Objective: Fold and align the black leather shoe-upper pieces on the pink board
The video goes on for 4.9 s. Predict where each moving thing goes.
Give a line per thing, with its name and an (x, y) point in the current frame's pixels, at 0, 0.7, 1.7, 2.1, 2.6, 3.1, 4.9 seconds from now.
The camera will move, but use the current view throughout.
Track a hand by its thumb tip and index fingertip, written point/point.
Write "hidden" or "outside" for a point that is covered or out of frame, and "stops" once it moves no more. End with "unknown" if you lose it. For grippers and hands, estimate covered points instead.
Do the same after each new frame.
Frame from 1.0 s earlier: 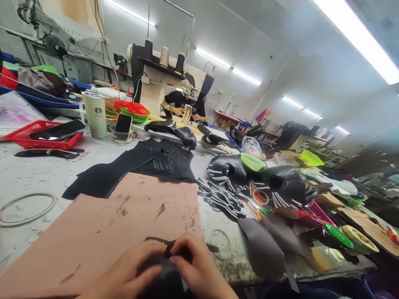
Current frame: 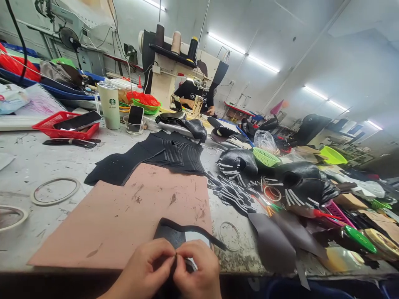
glossy black leather upper with gray backing patch: (176, 253) (181, 252) (174, 255) (180, 257) (186, 254) (186, 253) (244, 274)
matte black shoe-upper panel: (120, 164) (120, 164) (120, 164) (120, 164) (120, 164) (120, 164) (154, 207)
left hand: (172, 256)/(171, 269) (166, 235)/(159, 243) (162, 257)/(169, 242) (162, 257)/(170, 243) (170, 261)/(180, 242) (196, 283)/(194, 242) (134, 205)/(146, 192)
right hand: (184, 255)/(178, 259) outside/(191, 273) (178, 227)/(180, 228) (193, 228)/(197, 227) (200, 221)/(203, 223) (202, 222)/(204, 223) (191, 246)/(189, 245)

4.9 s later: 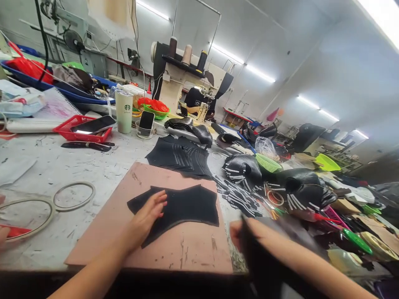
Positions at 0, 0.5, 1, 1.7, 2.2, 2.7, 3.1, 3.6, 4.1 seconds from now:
glossy black leather upper with gray backing patch: (271, 266) (170, 265) (171, 267) (177, 260) (180, 266) (174, 278) (171, 275) (172, 270) (176, 258)
right hand: (218, 243)/(215, 242) (167, 254)/(159, 256) (168, 256)/(172, 255) (169, 240)/(167, 234) (170, 245)/(173, 245) (164, 255)/(167, 251) (163, 250)/(172, 245) (164, 250)/(172, 246) (174, 234)/(176, 234)

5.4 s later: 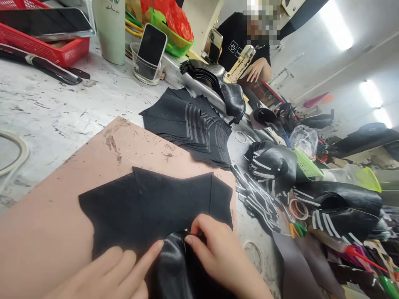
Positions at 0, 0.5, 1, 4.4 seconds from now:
glossy black leather upper with gray backing patch: (178, 270) (184, 269) (196, 269) (221, 258)
right hand: (191, 237)/(194, 240) (194, 232)/(199, 237) (210, 239)/(215, 245) (237, 243)/(221, 228)

